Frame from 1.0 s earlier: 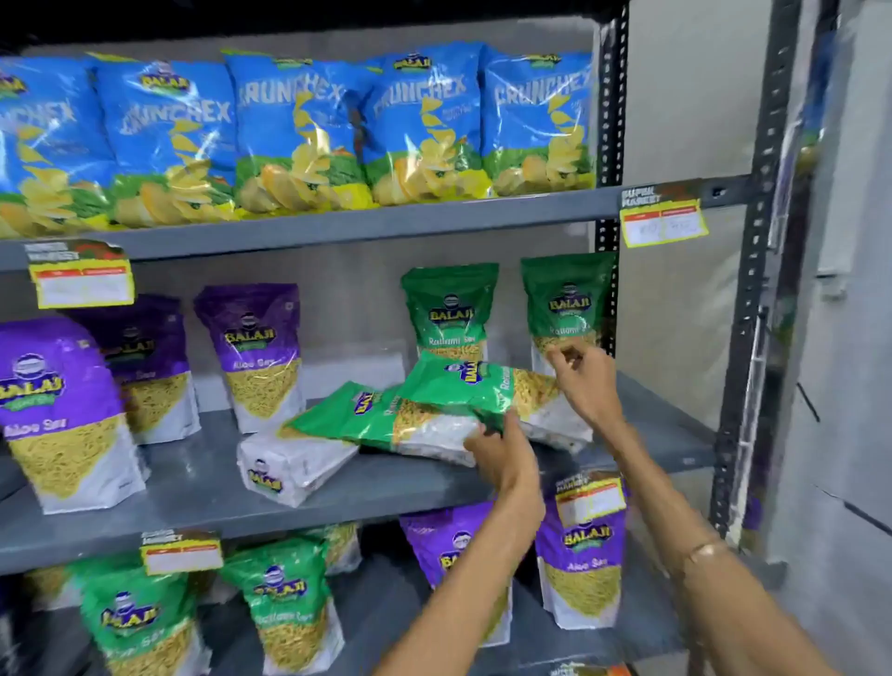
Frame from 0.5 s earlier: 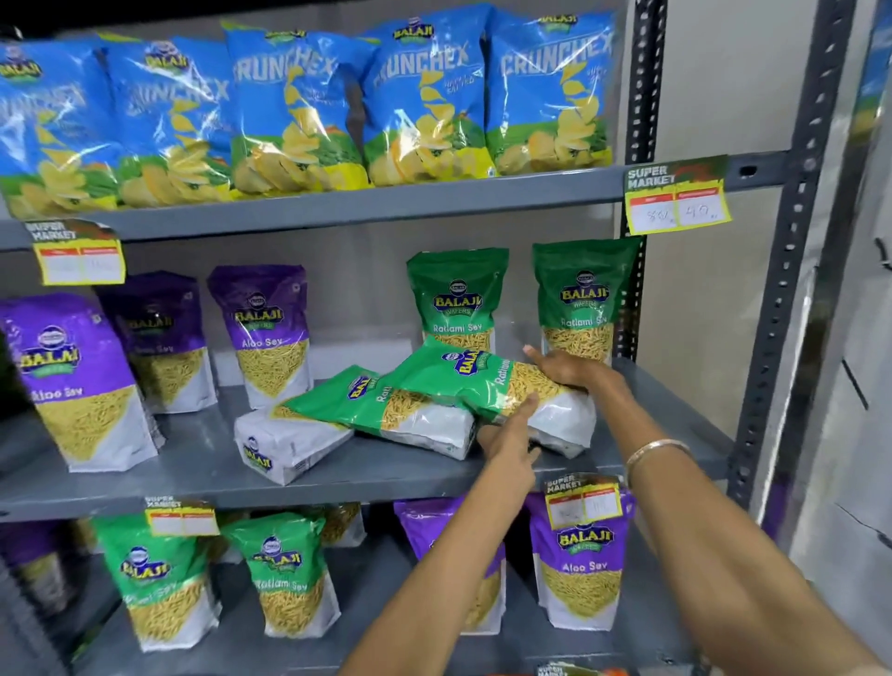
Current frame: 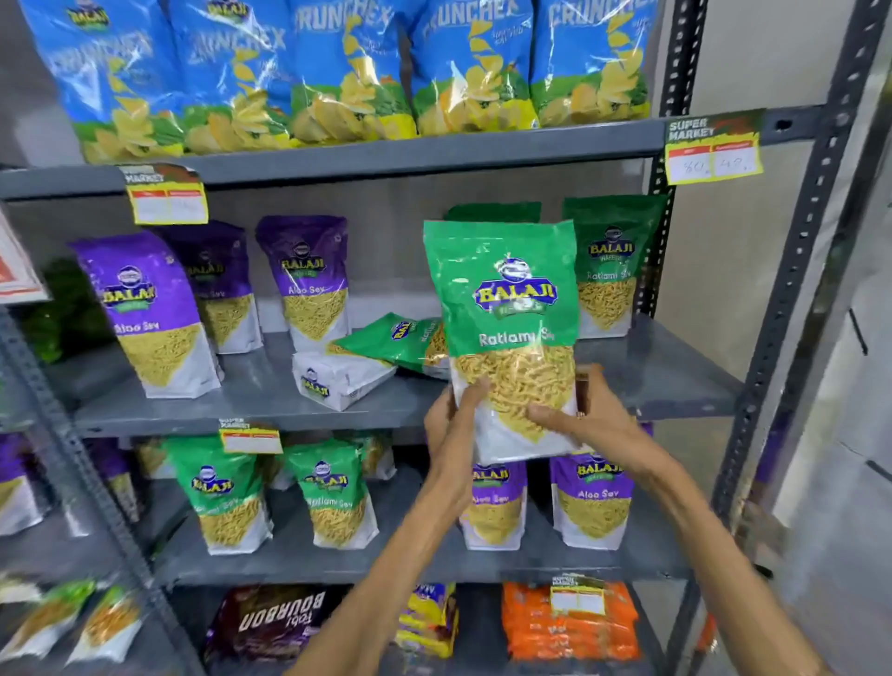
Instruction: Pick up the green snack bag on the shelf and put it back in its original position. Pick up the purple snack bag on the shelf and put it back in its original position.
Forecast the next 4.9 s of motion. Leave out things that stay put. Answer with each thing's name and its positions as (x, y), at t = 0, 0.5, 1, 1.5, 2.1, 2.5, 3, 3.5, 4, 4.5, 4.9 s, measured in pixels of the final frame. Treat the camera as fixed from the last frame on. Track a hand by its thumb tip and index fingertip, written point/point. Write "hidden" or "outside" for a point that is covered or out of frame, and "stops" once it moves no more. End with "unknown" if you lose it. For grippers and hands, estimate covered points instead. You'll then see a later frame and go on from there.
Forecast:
green Balaji Ratlami Sev bag: (509, 339) (460, 303) (590, 303) (626, 289) (635, 290) stops
green Balaji Ratlami Sev bag: (404, 344) (404, 344) (404, 344) (404, 344) (404, 344) (431, 344) (433, 316) (437, 303) (503, 297) stops
purple Balaji Aloo Sev bag: (344, 374) (344, 374) (344, 374) (344, 374) (344, 374) (344, 374) (344, 374) (344, 374) (344, 374) (344, 374) (360, 360)
left hand: (492, 386)/(493, 381) (410, 383)/(413, 354) (582, 403)/(562, 347) (632, 355)/(601, 318) (470, 341)/(442, 351) (470, 341)/(456, 354) (415, 381)/(415, 356) (411, 390)/(404, 348) (486, 348)/(466, 315) (449, 350)/(444, 326) (326, 345)/(316, 360)
right hand: (535, 419)/(552, 389) (460, 444)/(500, 361) (593, 386)/(614, 346) (636, 349)/(649, 316) (506, 304)/(508, 308) (452, 306)/(477, 318) (453, 395)/(483, 365) (457, 405)/(490, 348) (507, 351)/(531, 332) (511, 358)/(526, 353) (366, 341)/(392, 373)

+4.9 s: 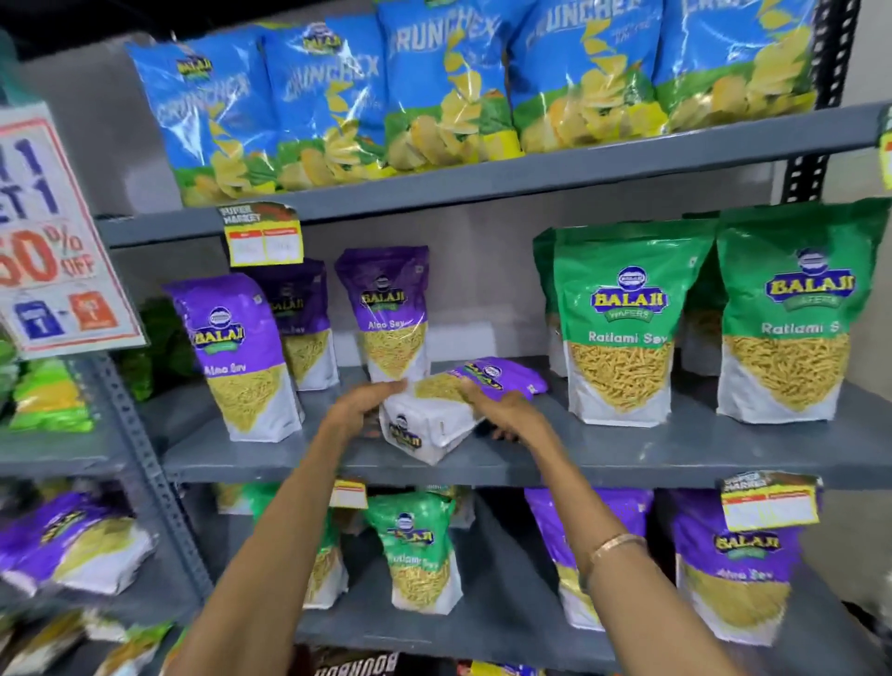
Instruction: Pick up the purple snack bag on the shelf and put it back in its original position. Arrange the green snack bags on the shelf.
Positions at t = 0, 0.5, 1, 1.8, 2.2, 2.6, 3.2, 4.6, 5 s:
purple Balaji Aloo Sev bag: (453, 404) (448, 391) (376, 368) (344, 355) (347, 348) (343, 346) (332, 350) (447, 341) (447, 341)
left hand: (416, 388)/(404, 403) (444, 429)/(444, 401) (393, 463)/(367, 395) (362, 426)/(340, 382) (354, 435)/(340, 389) (356, 433)/(343, 395) (349, 439)/(341, 399) (610, 421)/(581, 386) (642, 428)/(602, 375)
right hand: (462, 385)/(487, 418) (472, 408)/(482, 395) (430, 431)/(461, 380) (378, 422)/(394, 383) (373, 417)/(397, 381) (377, 424)/(395, 385) (365, 433)/(401, 391) (643, 414)/(652, 361) (663, 417)/(694, 354)

